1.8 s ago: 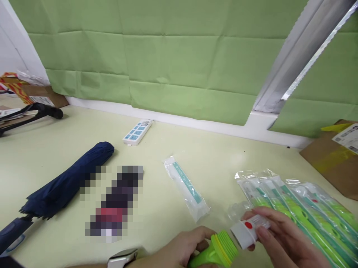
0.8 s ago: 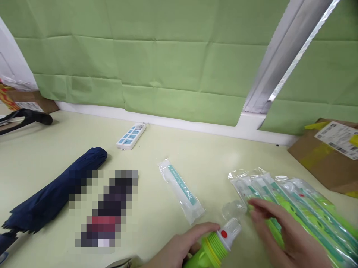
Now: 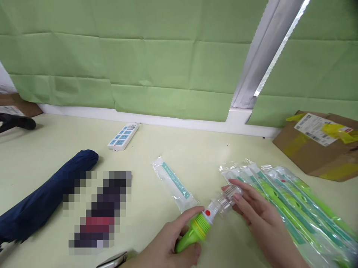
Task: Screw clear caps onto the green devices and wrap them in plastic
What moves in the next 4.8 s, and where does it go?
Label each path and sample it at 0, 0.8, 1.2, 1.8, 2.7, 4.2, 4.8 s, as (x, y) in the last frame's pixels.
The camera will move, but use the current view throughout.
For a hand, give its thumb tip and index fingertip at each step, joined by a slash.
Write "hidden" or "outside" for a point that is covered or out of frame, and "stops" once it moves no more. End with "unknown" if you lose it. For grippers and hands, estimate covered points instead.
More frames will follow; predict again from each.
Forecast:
green device handle: (188, 237) (185, 241) (185, 236) (188, 237) (186, 232) (188, 244) (191, 256)
white insert with red dot: (211, 211) (215, 220) (215, 221) (218, 226) (214, 221) (222, 227) (227, 240)
clear screw cap: (228, 199) (217, 219) (216, 220) (218, 226) (215, 222) (222, 228) (227, 241)
left hand: (204, 254)/(203, 210) (194, 253)/(204, 221) (191, 248)/(202, 220) (182, 249)/(203, 221) (183, 242)/(199, 213) (196, 255)/(200, 249) outside
right hand: (234, 191)/(228, 181) (217, 213)/(214, 206) (217, 218)/(209, 204) (217, 217)/(224, 229) (220, 223)/(212, 205) (218, 231)/(215, 224) (218, 234)/(222, 242)

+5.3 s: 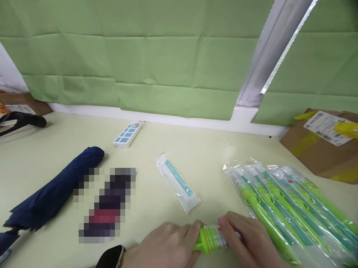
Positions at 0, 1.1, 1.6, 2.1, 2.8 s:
green device handle: (200, 240) (204, 248) (202, 257) (201, 246) (252, 234)
white insert with red dot: (225, 237) hidden hidden (227, 237) (238, 176)
clear screw cap: (224, 237) (220, 244) (222, 242) (224, 239) (238, 174)
left hand: (193, 248)/(200, 231) (196, 256)/(201, 235) outside/(211, 266) (206, 264)/(209, 247) (178, 198)/(187, 193)
right hand: (220, 220)/(231, 243) (220, 220)/(233, 250) unknown

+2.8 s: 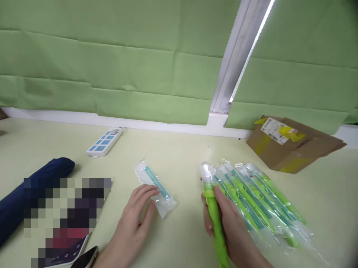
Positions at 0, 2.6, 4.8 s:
white insert with red dot: (207, 175) (182, 214) hidden
clear screw cap: (207, 173) (180, 213) hidden
clear plastic sleeve with teal label: (156, 188) (146, 188) (155, 213)
left hand: (153, 203)/(162, 196) (157, 203)/(169, 201) (169, 229)/(174, 223)
right hand: (213, 185)/(201, 198) (206, 237)/(193, 216) unknown

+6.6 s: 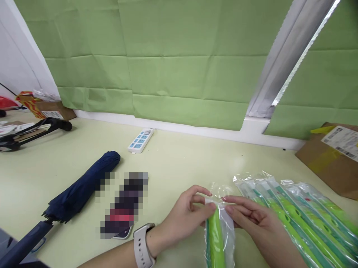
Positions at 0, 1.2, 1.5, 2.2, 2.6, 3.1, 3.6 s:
green device handle: (216, 249) (214, 254) (215, 255) (214, 258) (213, 258) (215, 261) (216, 259)
clear plastic sleeve with teal label: (219, 244) (216, 252) (216, 253) (215, 255) stops
left hand: (221, 208)/(213, 199) (212, 204)/(214, 205) (205, 204)/(214, 207) (218, 210)/(217, 212) (219, 214)/(216, 213) (221, 218)/(218, 218) (221, 218)/(223, 223)
right hand: (225, 205)/(219, 196) (221, 207)/(216, 204) (222, 210)/(216, 206) (223, 214)/(218, 216) (223, 211)/(217, 211) (215, 215)/(212, 211) (215, 216)/(211, 210)

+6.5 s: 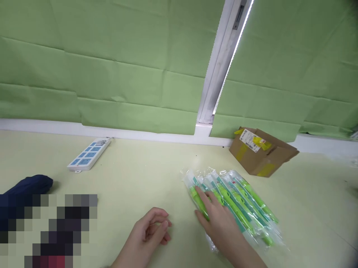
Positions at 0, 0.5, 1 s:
green device handle: (204, 209) (202, 216) (204, 219)
clear plastic sleeve with teal label: (203, 207) (202, 213) (203, 215)
left hand: (169, 219)/(169, 221) (172, 225)/(170, 238) (171, 233)/(172, 233)
right hand: (203, 209)/(196, 189) (199, 211)/(195, 197) (203, 199)/(202, 192)

